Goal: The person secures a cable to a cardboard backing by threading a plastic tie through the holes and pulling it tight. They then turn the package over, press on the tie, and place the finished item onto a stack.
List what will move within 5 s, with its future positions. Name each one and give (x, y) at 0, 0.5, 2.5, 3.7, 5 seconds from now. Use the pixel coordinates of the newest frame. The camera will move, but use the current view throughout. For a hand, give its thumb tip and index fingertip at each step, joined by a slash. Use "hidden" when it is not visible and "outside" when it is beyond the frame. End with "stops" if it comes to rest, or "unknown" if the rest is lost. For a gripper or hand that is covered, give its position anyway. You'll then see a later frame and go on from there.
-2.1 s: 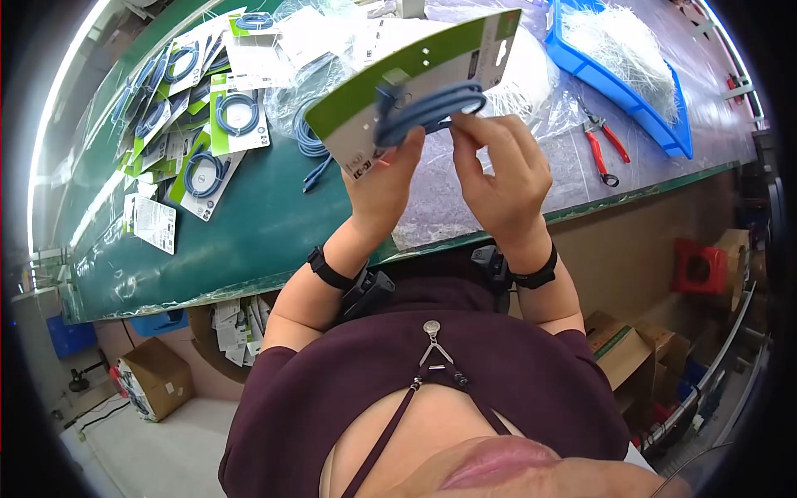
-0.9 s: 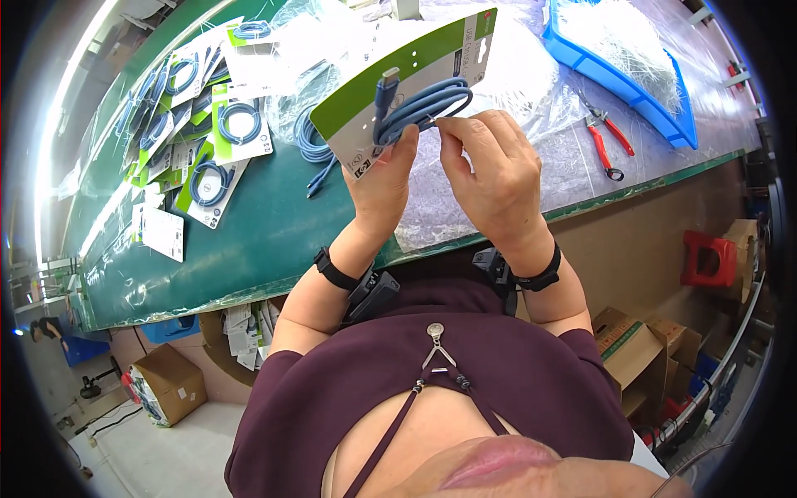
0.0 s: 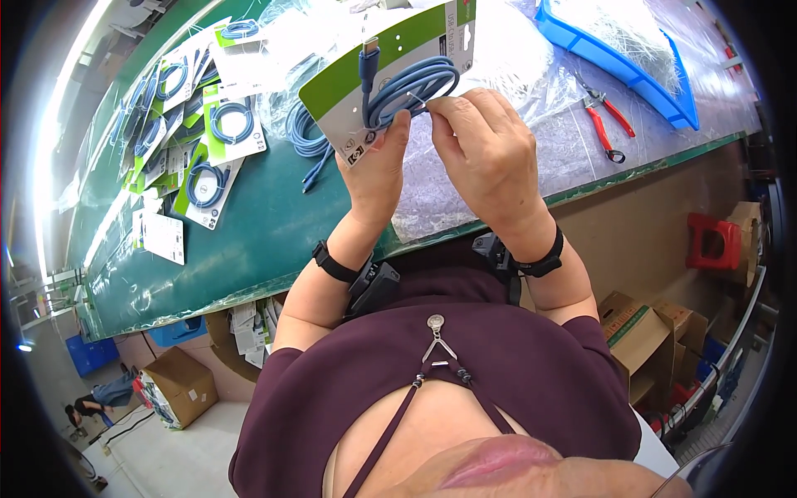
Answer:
green and white cardboard backing card: (391, 77) (392, 76) (432, 88) (436, 108) (423, 130)
coiled blue USB cable: (410, 91) (411, 91) (413, 86) (430, 112) (428, 144)
left hand: (405, 112)/(385, 100) (406, 114)/(387, 101) (383, 111)/(399, 92) (384, 122)/(395, 127) (407, 128)/(412, 144)
right hand: (445, 116)/(440, 105) (441, 112)/(438, 101) (435, 104)/(441, 82) (453, 102)/(446, 81) (432, 129)/(432, 87)

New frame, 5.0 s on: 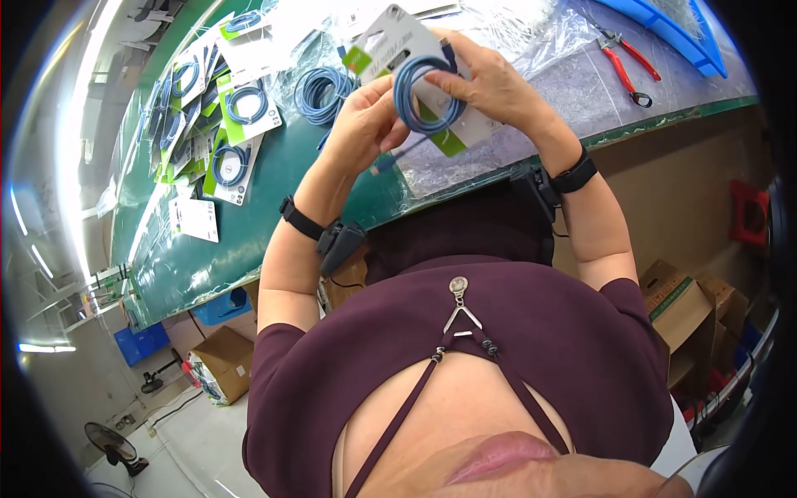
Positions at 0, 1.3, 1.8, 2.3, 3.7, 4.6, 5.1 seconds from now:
green and white cardboard backing card: (421, 81) (444, 80) (431, 75) (430, 84) (437, 103) (431, 103) (452, 74)
coiled blue USB cable: (428, 95) (446, 85) (442, 85) (433, 91) (444, 107) (447, 96) (448, 84)
left hand: (401, 81)/(411, 96) (414, 90)/(424, 76) (424, 95)/(424, 75) (409, 79)/(416, 61) (432, 79)/(435, 64) (437, 77)/(440, 57) (439, 62)/(445, 61)
right hand: (429, 79)/(426, 39) (456, 57)/(448, 22) (458, 43)/(448, 22) (455, 62)/(443, 31) (449, 68)/(449, 70) (453, 67)/(447, 58) (450, 53)/(439, 47)

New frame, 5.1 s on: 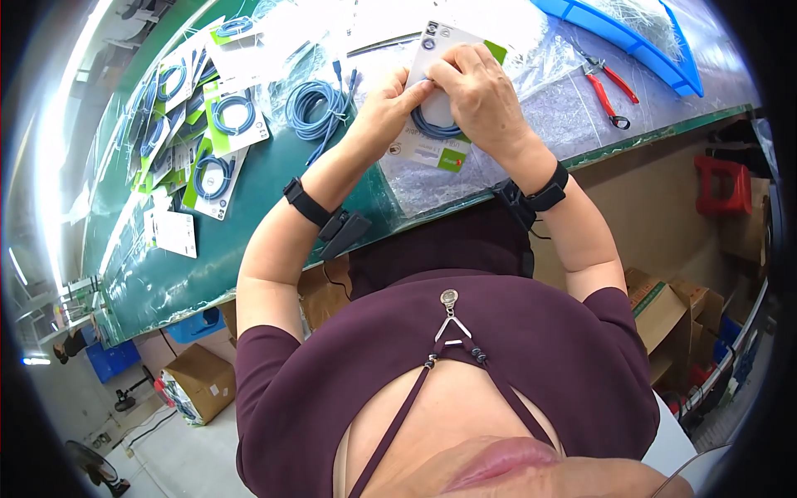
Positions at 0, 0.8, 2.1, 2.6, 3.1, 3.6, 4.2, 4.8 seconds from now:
green and white cardboard backing card: (446, 97) (455, 84) (465, 75) (465, 59) (442, 56) (430, 27) (424, 41) (425, 49)
coiled blue USB cable: (442, 107) (453, 89) (458, 73) (459, 58) (449, 58) (448, 19) (434, 34) (445, 46)
left hand: (434, 85)/(438, 83) (430, 79)/(431, 68) (436, 46)/(453, 57) (445, 43)/(447, 41) (436, 52)/(437, 41) (425, 93)/(434, 64) (419, 51)/(417, 43) (422, 68)/(429, 56)
right hand: (447, 77)/(437, 71) (456, 62)/(446, 54) (455, 44)/(445, 38) (464, 35)/(464, 25) (467, 33)/outside (472, 2)/outside (508, 36)/(521, 7) (461, 84)/(459, 68)

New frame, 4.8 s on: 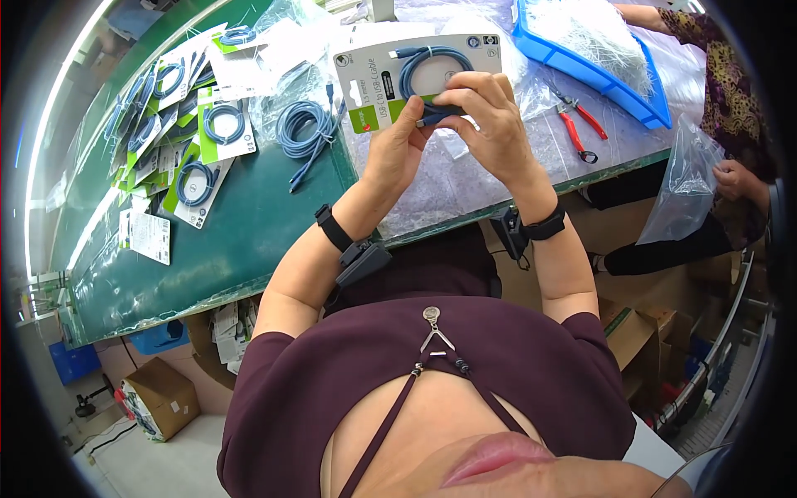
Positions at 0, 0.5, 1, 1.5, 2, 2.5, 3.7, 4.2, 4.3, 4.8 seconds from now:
green and white cardboard backing card: (417, 82) (434, 84) (441, 98) (441, 104) (441, 102) (441, 119) (431, 125) (441, 116) (433, 119) (432, 131)
coiled blue USB cable: (436, 81) (446, 87) (455, 99) (455, 101) (453, 98) (449, 115) (439, 123) (455, 112) (449, 119) (448, 129)
left hand: (412, 100)/(419, 89) (431, 117)/(436, 107) (439, 121)/(439, 110) (438, 117)/(433, 100) (432, 118)/(435, 107) (416, 110)/(403, 91) (416, 150)/(405, 140) (413, 155)/(409, 146) (420, 136)/(424, 123) (418, 150)/(422, 136)
right hand: (446, 118)/(446, 103) (457, 122)/(459, 79) (456, 131)/(469, 70) (457, 133)/(470, 79) (461, 134)/(458, 114) (444, 139)/(451, 129) (440, 144)/(445, 137) (459, 145)/(459, 132) (459, 150)/(458, 135) (450, 156)/(445, 145)

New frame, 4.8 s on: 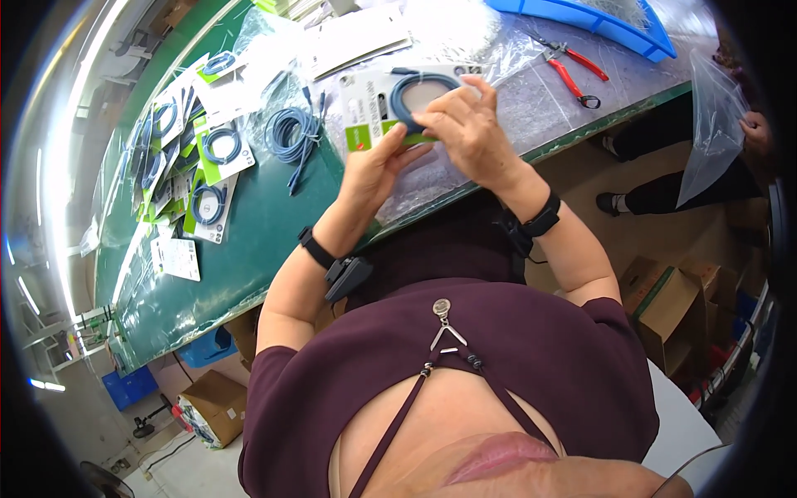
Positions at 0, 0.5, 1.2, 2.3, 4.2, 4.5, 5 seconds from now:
green and white cardboard backing card: (408, 107) (317, 92) (335, 95) (370, 52) (265, 62) hidden hidden
coiled blue USB cable: (425, 101) (315, 83) (335, 83) (369, 45) hidden hidden hidden
left hand: (399, 129)/(402, 114) (301, 119)/(303, 109) (318, 117)/(320, 106) (345, 78)/(358, 75) (297, 96)/(299, 86) unknown
right hand: (433, 128)/(422, 117) (471, 62)/(462, 46) (433, 54)/(438, 53) (477, 95)/(470, 79) unknown

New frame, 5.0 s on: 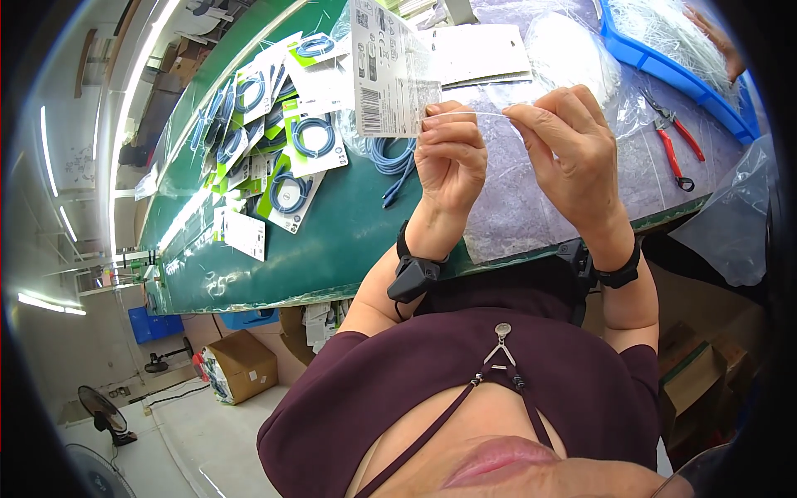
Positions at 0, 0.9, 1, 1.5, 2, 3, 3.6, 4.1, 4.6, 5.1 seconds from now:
green and white cardboard backing card: hidden (396, 78) (400, 79) (512, 64) (532, 81) (516, 93) (559, 167) (556, 171) (571, 208) (539, 118)
coiled blue USB cable: hidden hidden hidden (496, 68) (543, 77) (538, 96) (600, 188) (599, 186) (585, 154) (568, 122)
thin white plastic tie: hidden (466, 129) (463, 127) (490, 119) (506, 125) (538, 138) (569, 89) (587, 110) (601, 129) (613, 191)

